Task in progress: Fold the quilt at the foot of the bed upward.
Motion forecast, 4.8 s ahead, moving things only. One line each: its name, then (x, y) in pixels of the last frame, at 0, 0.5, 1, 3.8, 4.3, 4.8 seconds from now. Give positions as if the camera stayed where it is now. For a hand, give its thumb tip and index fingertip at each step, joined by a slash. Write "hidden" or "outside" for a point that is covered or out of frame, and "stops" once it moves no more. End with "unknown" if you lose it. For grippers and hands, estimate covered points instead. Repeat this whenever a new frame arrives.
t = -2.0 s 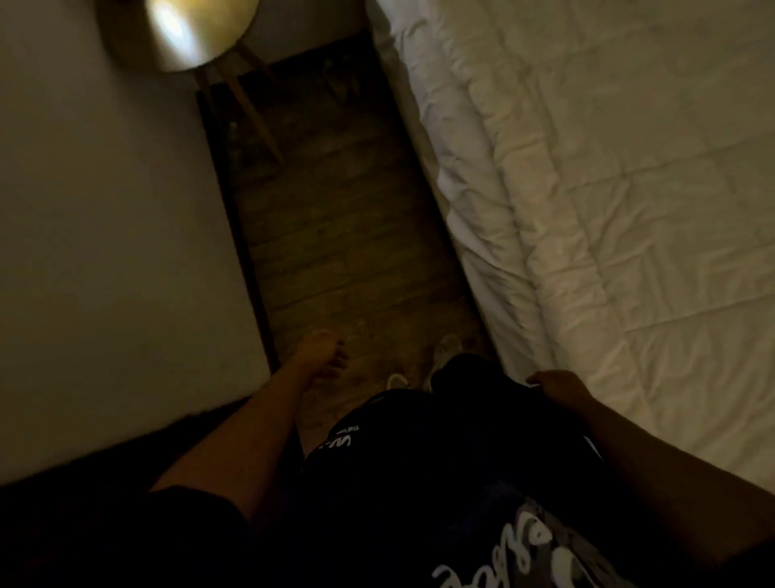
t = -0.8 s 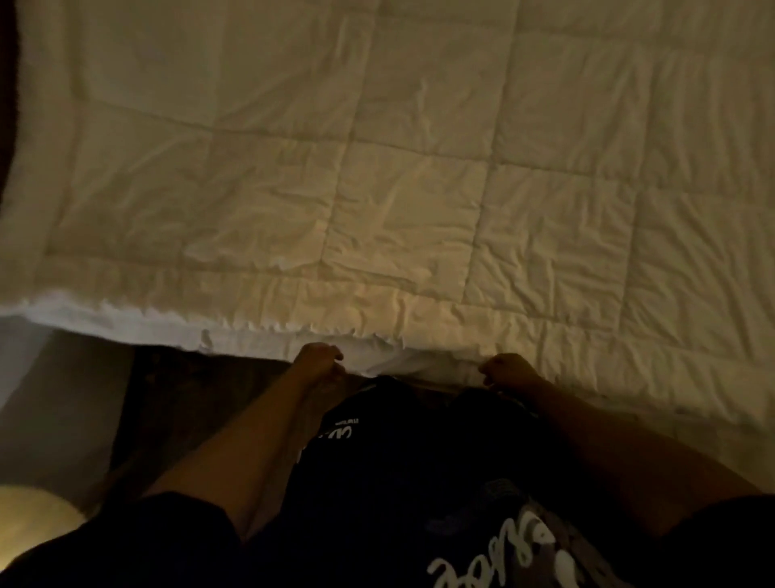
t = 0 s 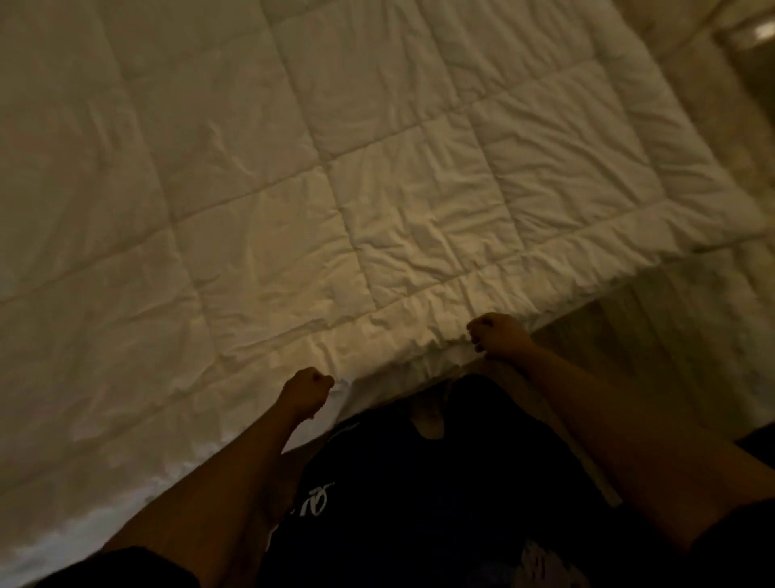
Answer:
white quilt: (291, 182) (291, 182) (656, 89) (291, 236) (329, 251) (331, 264)
left hand: (330, 378)/(327, 390) (506, 265)/(493, 269) (676, 232)/(658, 214) (366, 385)/(367, 388) (289, 351)/(262, 371) (258, 340)/(251, 346)
right hand: (474, 328)/(470, 334) (587, 275)/(584, 277) (728, 229)/(729, 246) (388, 350)/(392, 352) (495, 299)/(499, 316) (510, 306)/(526, 307)

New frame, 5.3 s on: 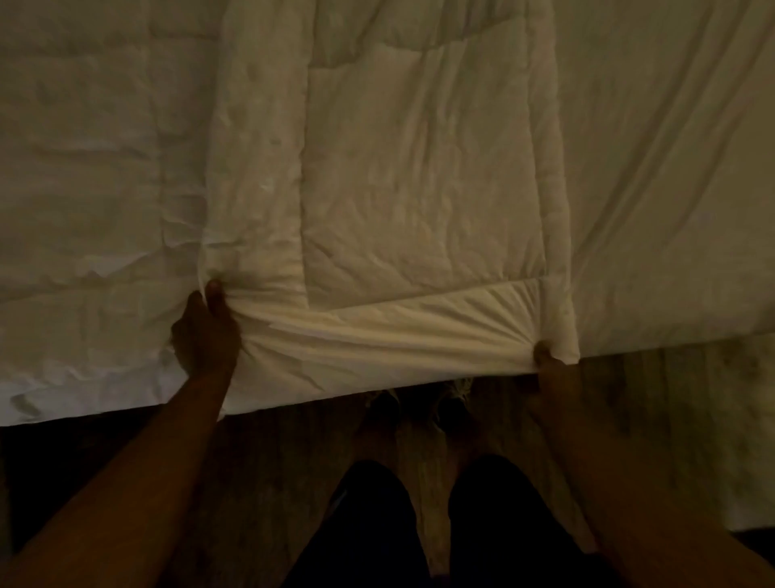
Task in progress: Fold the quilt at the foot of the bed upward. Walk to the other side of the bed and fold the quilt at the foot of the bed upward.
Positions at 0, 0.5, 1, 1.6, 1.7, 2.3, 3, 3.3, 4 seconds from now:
white quilt: (339, 182) (339, 176) (361, 157) stops
left hand: (205, 283)/(209, 304) (213, 296)/(199, 322) (283, 421)/(278, 427) (496, 440)/(492, 455) (535, 444)/(518, 463) (688, 403)/(665, 405) outside outside outside
right hand: (540, 340)/(552, 351) (525, 346)/(531, 357) (525, 375)/(543, 384) (587, 488)/(585, 513) (615, 498)/(615, 524) (755, 547)/(724, 548) outside outside outside

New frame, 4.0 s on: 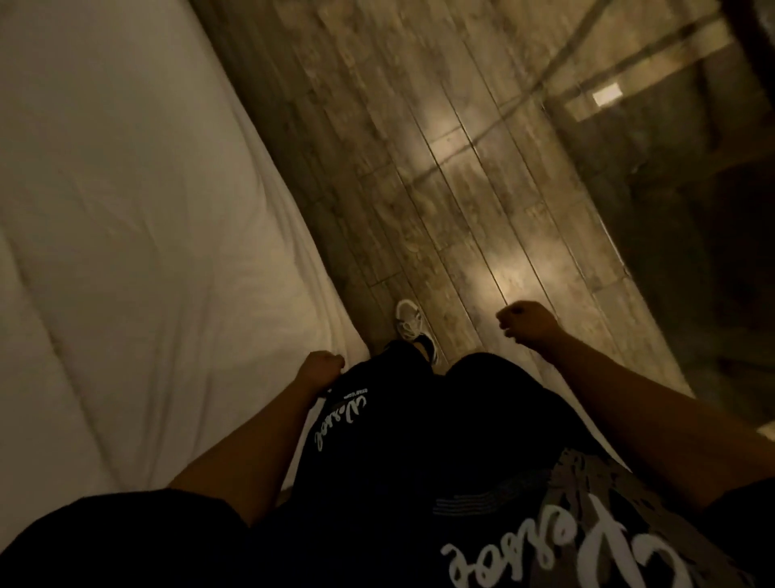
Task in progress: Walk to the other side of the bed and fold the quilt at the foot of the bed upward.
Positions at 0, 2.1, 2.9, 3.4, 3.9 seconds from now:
left hand: (341, 353)/(342, 363) outside outside outside outside
right hand: (501, 312)/(502, 321) outside outside outside outside

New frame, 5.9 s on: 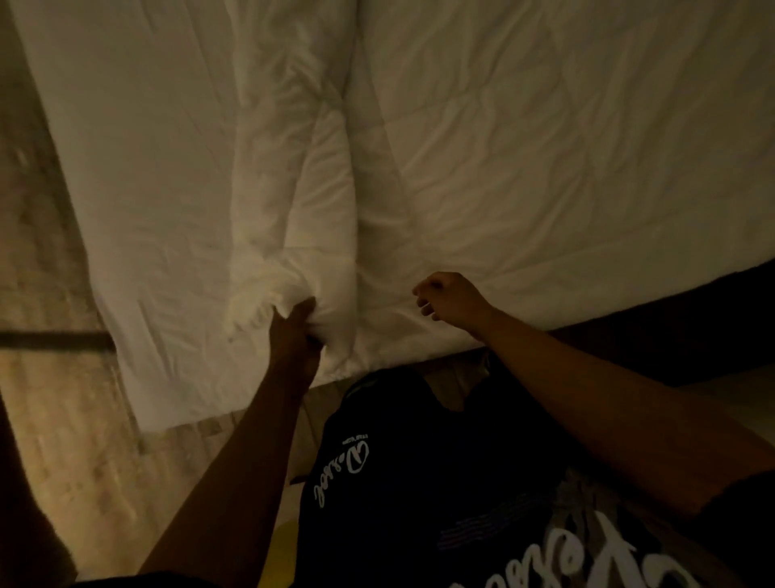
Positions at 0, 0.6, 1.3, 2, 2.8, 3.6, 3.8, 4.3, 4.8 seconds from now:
white quilt: (460, 145) (520, 118) (474, 162) (495, 118) (507, 170) (496, 192) (503, 183) (516, 124) (516, 124)
left hand: (316, 302)/(308, 288) (542, 306)/(530, 283) (418, 372)/(397, 331) (381, 384)/(374, 359) (376, 374)/(353, 375) (362, 351)/(340, 375) (375, 366)/(337, 365) (492, 338)/(472, 336) (619, 323)/(602, 328)
right hand: (418, 288)/(416, 295) (536, 238)/(528, 233) (490, 273)/(511, 229) (618, 248)/(612, 257) (624, 292)/(652, 285) (568, 311)/(581, 277) (578, 322)/(594, 288) (611, 348)/(622, 360) (711, 359)/(699, 372)

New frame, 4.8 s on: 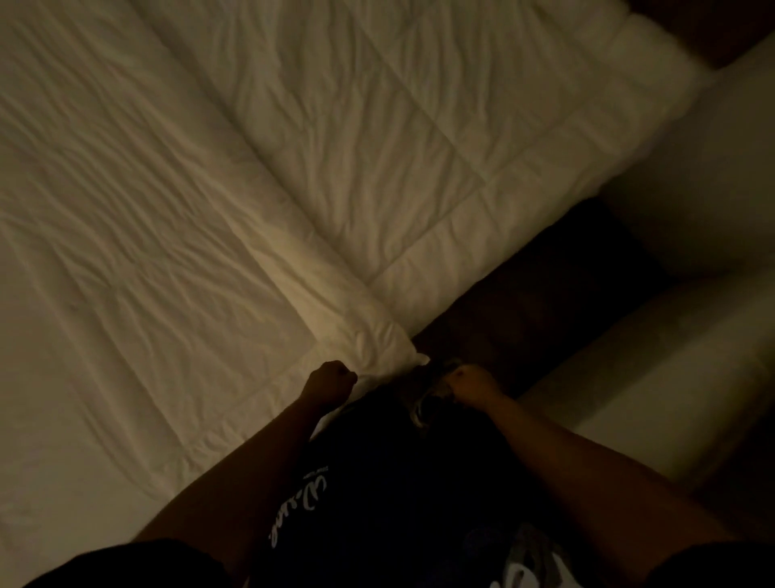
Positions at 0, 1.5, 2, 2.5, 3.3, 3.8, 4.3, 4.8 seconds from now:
white quilt: (291, 194) (384, 138) (372, 137) (285, 142) (240, 164) (169, 208) (237, 246) (259, 255)
left hand: (353, 376)/(349, 383) (592, 174)/(570, 143) (569, 158)/(556, 151) (481, 173)/(472, 165) (362, 241)/(357, 220) (217, 386)/(233, 380) (251, 466)/(264, 466) (106, 419)/(95, 446)
right hand: (448, 377)/(450, 389) (666, 79)/(692, 96) (647, 83)/(643, 87) (545, 120)/(537, 113) (361, 157)/(350, 138) (95, 374)/(98, 359) (180, 453)/(196, 421) (295, 387)/(315, 410)

